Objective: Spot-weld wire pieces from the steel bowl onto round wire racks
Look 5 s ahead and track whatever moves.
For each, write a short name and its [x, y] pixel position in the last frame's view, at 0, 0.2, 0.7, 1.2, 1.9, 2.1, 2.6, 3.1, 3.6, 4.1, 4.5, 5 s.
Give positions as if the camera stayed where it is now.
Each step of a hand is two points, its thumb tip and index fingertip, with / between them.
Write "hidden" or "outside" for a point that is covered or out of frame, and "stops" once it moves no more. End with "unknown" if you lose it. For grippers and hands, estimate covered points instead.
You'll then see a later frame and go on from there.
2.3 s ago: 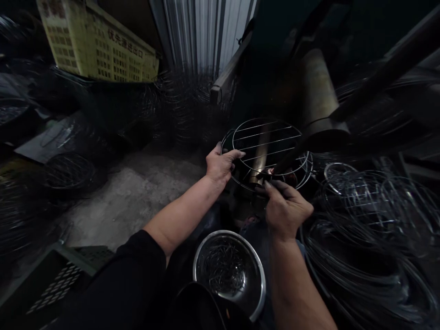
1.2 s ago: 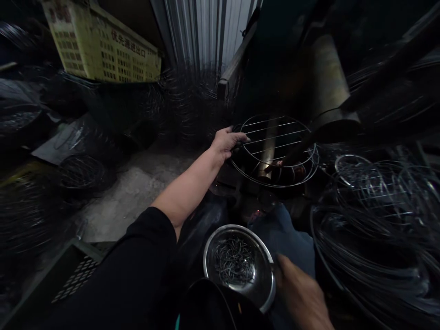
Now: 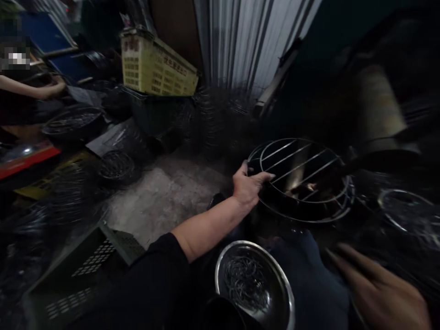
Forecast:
round wire rack: [300, 180] [303, 181] [306, 179] [306, 173] [303, 171] [303, 171] [308, 172] [302, 170] [300, 177] [300, 177] [302, 173] [303, 172]
short wire piece: hidden [314, 212] [310, 209] [311, 199] [306, 201] [305, 198] [308, 201] hidden hidden hidden hidden hidden
short wire piece: hidden hidden hidden hidden hidden hidden hidden hidden hidden [307, 216] [309, 208] [305, 201]
left hand: [281, 174]/[259, 161] [280, 174]/[259, 160] [283, 174]/[261, 157] [283, 168]/[266, 154] [280, 164]/[258, 150] [279, 163]/[260, 150] [280, 158]/[268, 151] [269, 148]/[256, 141] [272, 169]/[255, 153] [278, 172]/[258, 156] [278, 170]/[261, 155] [280, 170]/[263, 154]

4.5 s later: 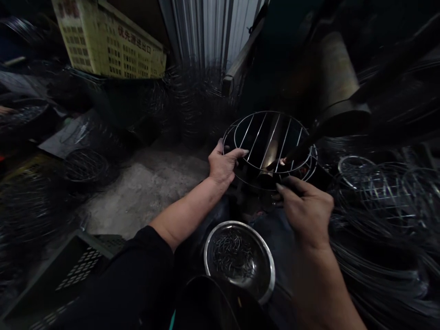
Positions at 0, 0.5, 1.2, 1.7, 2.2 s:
short wire piece: [278, 182] [274, 176] [274, 170] [277, 170] hidden
left hand: [248, 150]/[233, 137] [250, 150]/[235, 136] [250, 144]/[238, 136] [253, 142]/[237, 131] [246, 136]/[226, 136]
right hand: [276, 184]/[275, 181] [274, 177]/[275, 178] [275, 171]/[277, 173] [278, 170]/[280, 171] [279, 189]/[286, 187]

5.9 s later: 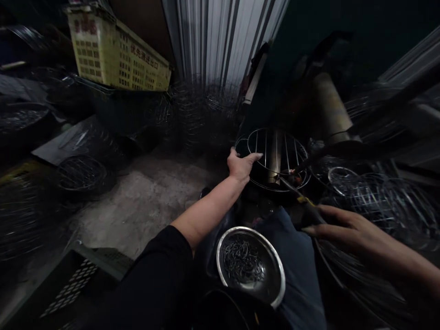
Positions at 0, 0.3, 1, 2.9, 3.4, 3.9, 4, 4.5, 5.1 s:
round wire rack: hidden hidden hidden [269, 197] [272, 203] [271, 208] [281, 213] [283, 208] [275, 206]
yellow-handled pliers: [303, 201] [300, 198] [300, 192] hidden [327, 260] [315, 269] [325, 273] [328, 270] [334, 269]
right hand: [302, 223]/[293, 213] [301, 218]/[298, 211] [309, 209]/[311, 213] unknown

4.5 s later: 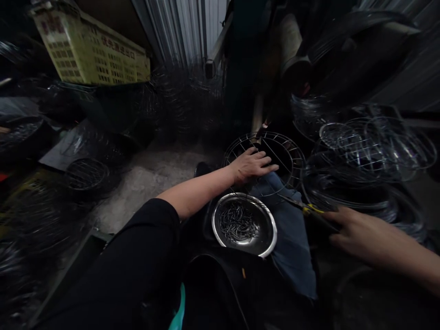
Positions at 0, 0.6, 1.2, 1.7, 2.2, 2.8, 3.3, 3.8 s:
round wire rack: [265, 165] [259, 165] [257, 166] [257, 165] [257, 164] [257, 163] [258, 163] [254, 162]
yellow-handled pliers: [309, 210] [311, 206] [302, 214] [311, 206] [302, 209] [298, 212] [307, 210] [293, 214]
left hand: [260, 171]/[276, 168] [262, 173]/[277, 173] [262, 172]/[276, 172] [263, 174]/[278, 176] stops
right hand: [336, 231]/[318, 224] [337, 223]/[327, 228] [313, 237]/[302, 227] [332, 224]/[329, 229] [318, 231]/[315, 232] [307, 235]/[305, 235] [321, 233]/[321, 233] [297, 237]/[297, 238]

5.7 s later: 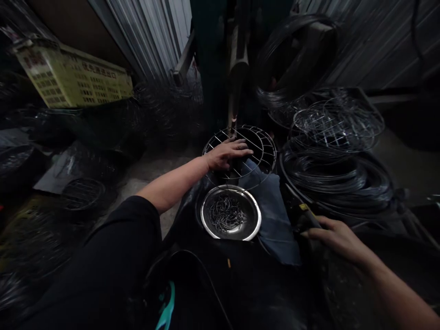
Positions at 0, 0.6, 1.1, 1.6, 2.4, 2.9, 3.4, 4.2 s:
round wire rack: [239, 158] [237, 160] [231, 159] [227, 133] [223, 126] [222, 124] [221, 120] [222, 117]
short wire piece: hidden hidden hidden hidden [258, 177] [253, 171] [238, 135] [235, 131]
left hand: [227, 164]/[253, 154] [221, 166]/[205, 145] [211, 163]/[201, 152] [197, 138]/[194, 136] [196, 127]/[193, 124] [196, 124]/[193, 122] [196, 120]/[193, 117] [198, 114]/[196, 112]

